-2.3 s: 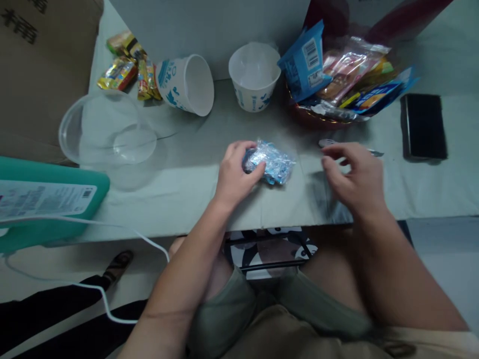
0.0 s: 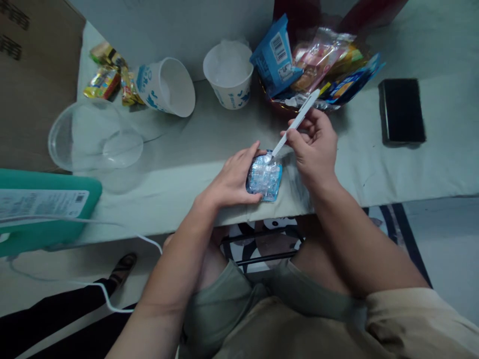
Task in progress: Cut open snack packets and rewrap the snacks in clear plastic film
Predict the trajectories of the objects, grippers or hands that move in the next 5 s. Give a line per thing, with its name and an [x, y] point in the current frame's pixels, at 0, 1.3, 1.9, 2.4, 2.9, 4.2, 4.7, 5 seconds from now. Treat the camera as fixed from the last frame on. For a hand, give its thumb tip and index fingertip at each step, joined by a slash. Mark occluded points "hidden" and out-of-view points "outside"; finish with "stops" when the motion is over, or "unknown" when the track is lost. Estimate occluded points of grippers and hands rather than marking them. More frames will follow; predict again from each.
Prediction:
blue snack packets: [265, 177] [246, 173] [275, 159] [276, 163] [274, 161] [290, 148] [360, 34] [312, 72]
clear plastic film sheet: [265, 177] [223, 155] [240, 156] [255, 168] [257, 185] [251, 177] stops
white utility knife: [296, 123] [321, 143] stops
left hand: [260, 197]/[266, 141] [215, 142]/[203, 130] [210, 140]/[209, 142] [214, 175]/[212, 183] [228, 151]/[214, 144] [206, 149]/[216, 152] [215, 148]/[217, 152] [215, 147]/[222, 148]
right hand: [284, 129]/[291, 105] [259, 184]/[256, 160] [290, 164]/[289, 136] [288, 192]/[278, 188] [289, 174]/[285, 149] [279, 163]/[290, 130] [318, 92]/outside [303, 121]/[311, 64]

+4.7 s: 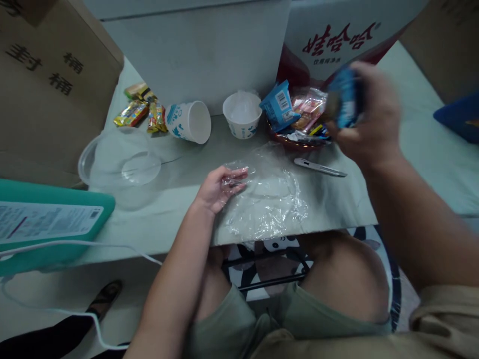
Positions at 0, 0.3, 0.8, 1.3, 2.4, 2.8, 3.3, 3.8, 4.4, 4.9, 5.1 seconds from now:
blue snack packets: [344, 98] [311, 117] [317, 116] stops
clear plastic film sheet: [263, 194] [263, 194] [246, 197] [241, 194] [240, 179] [247, 180] [246, 204] [250, 204] [259, 190] [251, 185] [263, 184]
left hand: [233, 171]/[235, 174] [233, 170]/[238, 171] [219, 181]/[210, 181] [194, 171]/[186, 164] [227, 213]/[229, 216] [215, 213]/[217, 216] [225, 223]/[221, 231] [226, 226]/[219, 233] [227, 209]/[221, 214] [220, 208]/[220, 197] [226, 220]/[227, 210]
right hand: [317, 132]/[336, 79] [305, 152]/[310, 112] [257, 220]/[242, 203] [283, 197]/[277, 181] [284, 199]/[274, 198] [311, 199]/[297, 198] [285, 203]/[280, 185] [289, 180]/[285, 172] [315, 201]/[317, 184] [297, 215]/[303, 218] [317, 199]/[317, 195]

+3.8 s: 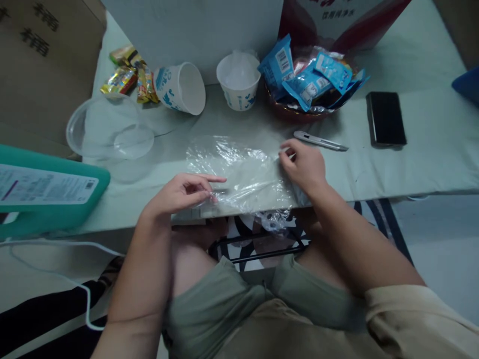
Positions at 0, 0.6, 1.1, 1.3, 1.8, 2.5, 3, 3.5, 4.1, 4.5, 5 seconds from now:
clear plastic film sheet: [243, 177] [251, 163] [242, 157] [254, 156] [244, 156] [249, 164] [256, 189] [264, 153] [260, 162] [265, 176] [269, 160]
left hand: [217, 194]/[210, 201] [218, 178]/[213, 185] [212, 178]/[212, 169] [218, 190]/[219, 182] [199, 153]/[204, 163] [204, 171]/[199, 170] [225, 169]/[228, 151] [234, 153]/[235, 136] [241, 157]/[246, 149] [241, 140]/[242, 162] [259, 157]/[255, 150]
right hand: [284, 153]/[280, 146] [307, 168]/[310, 149] [289, 183]/[295, 186] [309, 164]/[310, 162] [291, 176]/[304, 132] [292, 172]/[295, 139] [274, 196]/[273, 164] [261, 175]/[266, 173] [275, 157]/[271, 158] [289, 149]/[283, 149] [276, 150]/[282, 134]

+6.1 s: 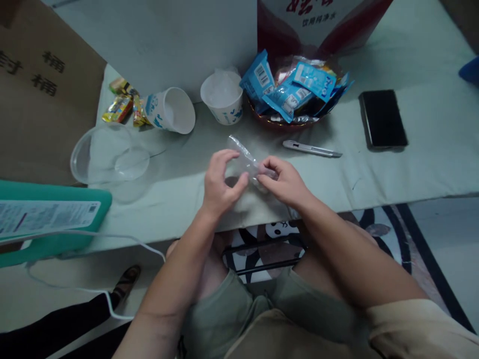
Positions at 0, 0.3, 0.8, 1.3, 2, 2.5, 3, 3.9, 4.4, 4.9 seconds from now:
clear plastic film sheet: [245, 163] [251, 167] [215, 73] hidden hidden hidden hidden hidden hidden hidden
paper cup stuffed with film: [222, 97] [222, 97] [222, 97] [223, 96] [225, 95] [311, 35] [423, 4] hidden hidden hidden
red basket of snacks: [292, 96] [292, 96] [292, 96] [292, 96] [295, 86] [435, 52] outside outside outside hidden
clear plastic bowl: [112, 161] [112, 161] [112, 161] [112, 161] [112, 161] [112, 161] [112, 161] [112, 161] [112, 161] [116, 173]
left hand: [242, 172]/[238, 158] [251, 168]/[245, 158] [218, 88]/[216, 85] unknown
right hand: [257, 177]/[262, 176] [266, 161]/[256, 162] [272, 124]/[265, 134] [324, 95]/[306, 117] [304, 114]/[303, 113] [413, 116]/[412, 109] outside [436, 20]/[426, 18] [391, 68]/[385, 68] [237, 157]/[233, 161]

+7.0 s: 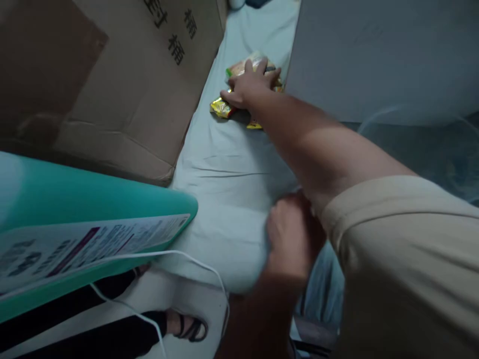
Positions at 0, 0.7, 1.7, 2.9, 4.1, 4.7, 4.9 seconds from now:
bundle of yellow snack sticks: [258, 115] [325, 208] outside outside [466, 255] outside outside
bunch of yellow and green snack packets: [241, 88] [278, 198] [410, 258] stops
clear plastic film wrap: hidden hidden outside outside [476, 259] outside outside
right hand: [219, 95]/[235, 84] [260, 219]/[258, 197] outside outside [476, 274]/outside outside outside

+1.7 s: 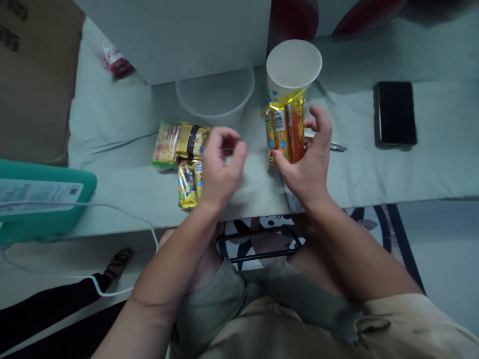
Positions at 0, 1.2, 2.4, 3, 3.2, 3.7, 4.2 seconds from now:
white utility knife: [333, 146] [333, 146] [333, 146] [312, 128] [324, 123] [288, 147] [318, 106]
bundle of yellow snack sticks: [286, 128] [269, 144] [261, 155] [273, 163] [277, 168] [280, 176] [283, 174]
clear plastic film wrap: [286, 128] [274, 142] [262, 154] [273, 161] [277, 166] [279, 174] [284, 168]
left hand: [248, 141]/[241, 138] [273, 168]/[267, 137] [261, 155]/[254, 131] [266, 168]/[267, 135] [271, 174]/[271, 139] [273, 186]/[277, 148] [273, 188]/[278, 149]
right hand: [273, 155]/[292, 105] [277, 152]/[267, 152] [265, 163]/[270, 140] [313, 137]/[310, 133] [317, 124]/[314, 120] [281, 152]/[285, 140] [314, 99]/[313, 96]

